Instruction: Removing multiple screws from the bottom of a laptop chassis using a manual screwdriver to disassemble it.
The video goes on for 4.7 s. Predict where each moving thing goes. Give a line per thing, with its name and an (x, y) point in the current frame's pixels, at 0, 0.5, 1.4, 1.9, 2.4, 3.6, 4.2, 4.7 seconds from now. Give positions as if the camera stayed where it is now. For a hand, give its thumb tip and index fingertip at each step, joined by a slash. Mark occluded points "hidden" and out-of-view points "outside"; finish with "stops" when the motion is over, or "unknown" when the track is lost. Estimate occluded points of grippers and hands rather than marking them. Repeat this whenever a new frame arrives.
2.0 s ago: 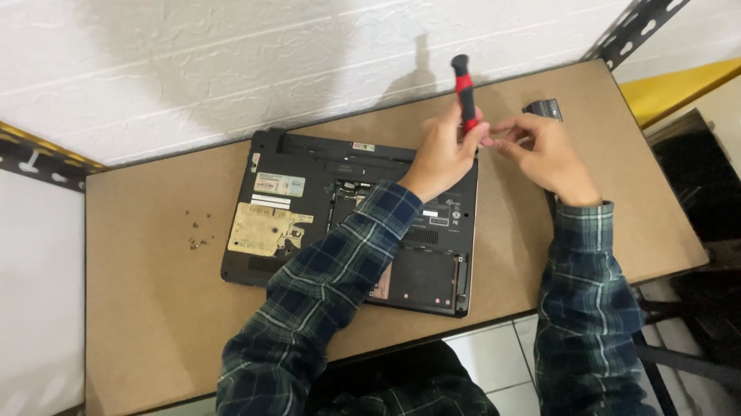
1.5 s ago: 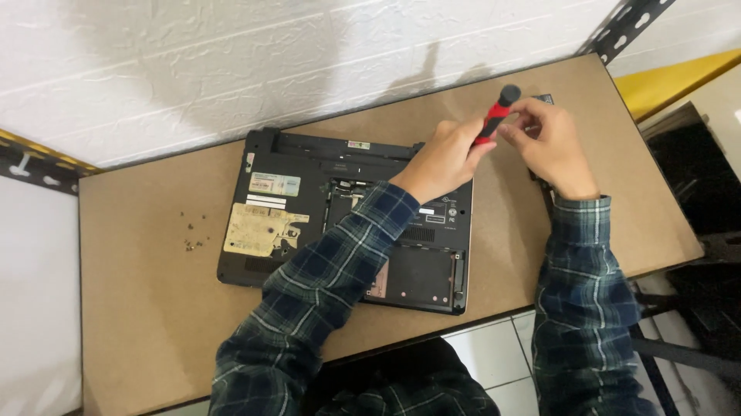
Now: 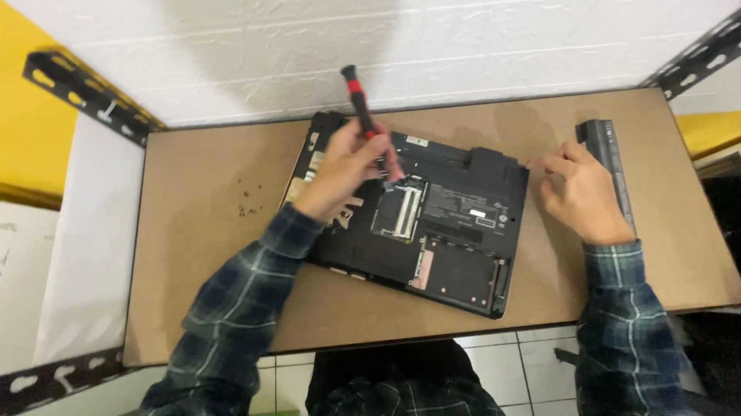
black laptop: (403, 213) (403, 213) (403, 213) (398, 213) (395, 212) (340, 203) (371, 201) (350, 198)
red and black screwdriver: (367, 125) (259, 135) (195, 205) stops
left hand: (386, 139)/(386, 139) (275, 135)/(285, 136) (192, 219)/(182, 217) (265, 239)/(251, 237) (291, 246)/(268, 225) (329, 292)/(261, 250) (337, 263)/(266, 227) (316, 250)/(269, 218)
right hand: (548, 180)/(530, 164) (535, 170)/(521, 161) (510, 159)/(509, 168) (468, 152)/(482, 159) (472, 160)/(492, 160) (543, 104)/(502, 88) (536, 120)/(510, 117) (468, 169)/(464, 161)

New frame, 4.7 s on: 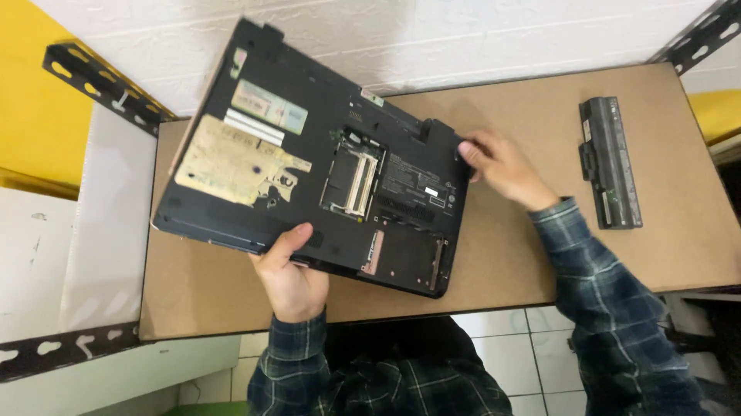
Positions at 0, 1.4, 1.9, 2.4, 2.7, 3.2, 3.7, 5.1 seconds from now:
black laptop: (345, 177) (392, 197) (400, 176) (392, 172) (395, 173) (390, 168) stops
red and black screwdriver: (194, 184) (194, 184) (194, 184) (194, 184) (194, 184) (194, 184) (158, 155) (275, 96)
left hand: (307, 223)/(262, 193) (299, 242)/(294, 190) (296, 222)/(307, 170) (287, 228)/(303, 181) (288, 225)/(304, 182) (201, 173)/(175, 166) (173, 156)/(162, 153) (293, 107)/(290, 86)
right hand: (462, 147)/(459, 140) (486, 125)/(496, 115) (506, 114)/(509, 95) (512, 125)/(530, 75) (510, 132)/(533, 98) (506, 123)/(525, 86) (498, 109)/(508, 88) (497, 112)/(509, 89)

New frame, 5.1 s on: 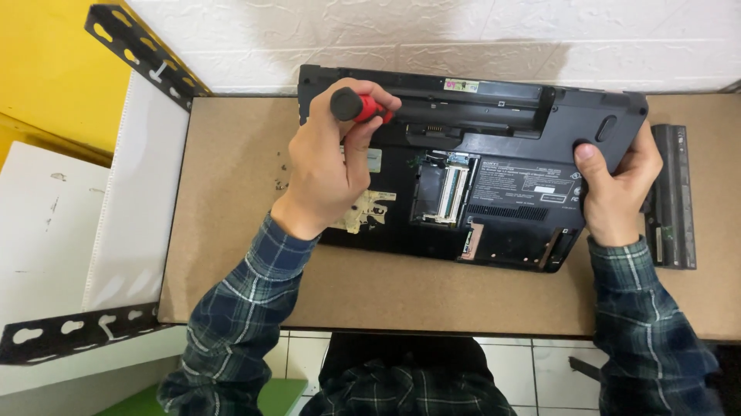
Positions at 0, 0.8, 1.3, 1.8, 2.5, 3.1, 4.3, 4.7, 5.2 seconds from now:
black laptop: (446, 177) (446, 177) (437, 198) (429, 201) (423, 204) stops
red and black screwdriver: (368, 109) (384, 109) (381, 104) (375, 102) (380, 106) (378, 107) (365, 107) (365, 110) (371, 109)
left hand: (369, 114)/(372, 91) (397, 113)/(395, 95) (391, 113)/(390, 90) (386, 113)/(382, 88) (399, 122)/(377, 106) (389, 127)/(405, 105) (392, 116)/(367, 111) (394, 120)/(383, 106) (395, 125)/(394, 74)
right hand: (585, 141)/(596, 115) (573, 136)/(582, 119) (531, 149)/(534, 142) (515, 147)/(555, 176) (390, 82)/(382, 83) (397, 96)/(359, 64) (368, 91)/(363, 82) (365, 96)/(370, 87) (376, 91)/(367, 89)

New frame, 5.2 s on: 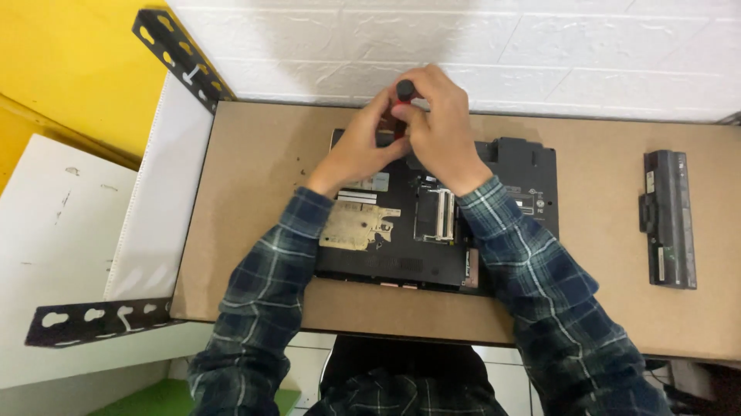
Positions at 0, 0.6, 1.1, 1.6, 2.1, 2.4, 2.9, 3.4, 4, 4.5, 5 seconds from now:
red and black screwdriver: (401, 117) (403, 109) (404, 113) (396, 117) (427, 100) (448, 93) (492, 81) (523, 92) stops
left hand: (417, 135)/(419, 88) (415, 128)/(406, 132) (403, 130)/(386, 138) (418, 133)/(416, 107) (378, 132)/(406, 121) (404, 152)/(421, 126) (406, 146)/(408, 142) (387, 152)/(381, 166) (395, 158)/(385, 164) (391, 156)/(384, 166) (393, 155)/(411, 160)
right hand: (402, 102)/(395, 99) (397, 110)/(389, 74) (374, 110)/(392, 58) (404, 108)/(398, 55) (434, 84)/(423, 58) (468, 67)/(469, 46) (520, 59)/(532, 39) (553, 71)/(565, 55) (557, 76)/(567, 62) (553, 76)/(563, 60) (549, 76)/(559, 60)

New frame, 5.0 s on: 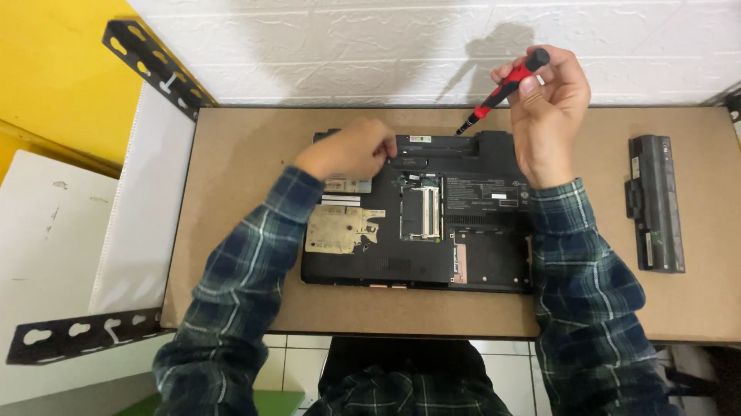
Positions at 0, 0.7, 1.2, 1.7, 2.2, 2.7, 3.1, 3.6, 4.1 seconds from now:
red and black screwdriver: (500, 94) (492, 96) (483, 101) (462, 103) (438, 107) (447, 120) (448, 126) stops
left hand: (375, 158)/(394, 162) (283, 165)/(289, 157) (311, 141)/(310, 129) (464, 123)/(463, 117) (446, 116)/(443, 100) (457, 130)/(453, 111) (461, 139)/(461, 121) (462, 146)/(463, 128) (465, 145)/(462, 127)
right hand: (521, 72)/(531, 56) (513, 74)/(521, 58) (500, 79)/(508, 63) (507, 102)/(497, 86) (472, 157)/(508, 143) (516, 129)/(528, 129) (570, 112)/(548, 118) (572, 112)/(546, 115) (571, 112)/(544, 113)

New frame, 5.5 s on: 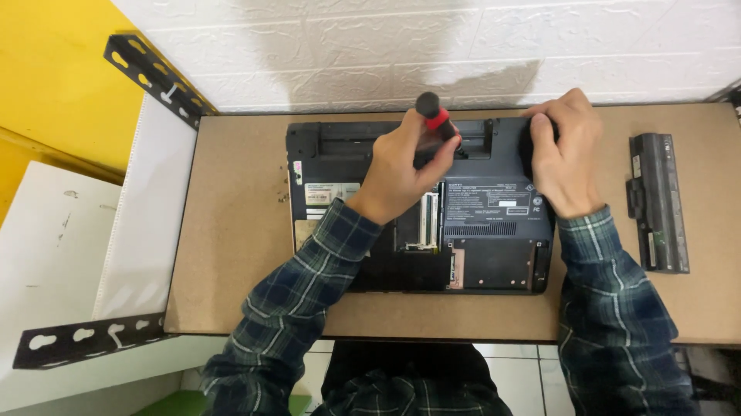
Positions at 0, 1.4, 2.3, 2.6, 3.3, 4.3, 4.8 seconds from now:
red and black screwdriver: (442, 126) (466, 130) (467, 147) (465, 114) (425, 112) (431, 148) (469, 177)
left hand: (453, 143)/(448, 121) (471, 156)/(468, 145) (482, 159)/(473, 143) (470, 129)/(467, 121) (444, 125)/(435, 109) (449, 159)/(454, 141) (463, 169)/(480, 160)
right hand: (543, 116)/(522, 119) (459, 111)/(451, 105) (470, 105)/(478, 85) (496, 105)/(497, 63) (474, 147)/(508, 138) (522, 127)/(529, 120) (516, 125)/(523, 119)

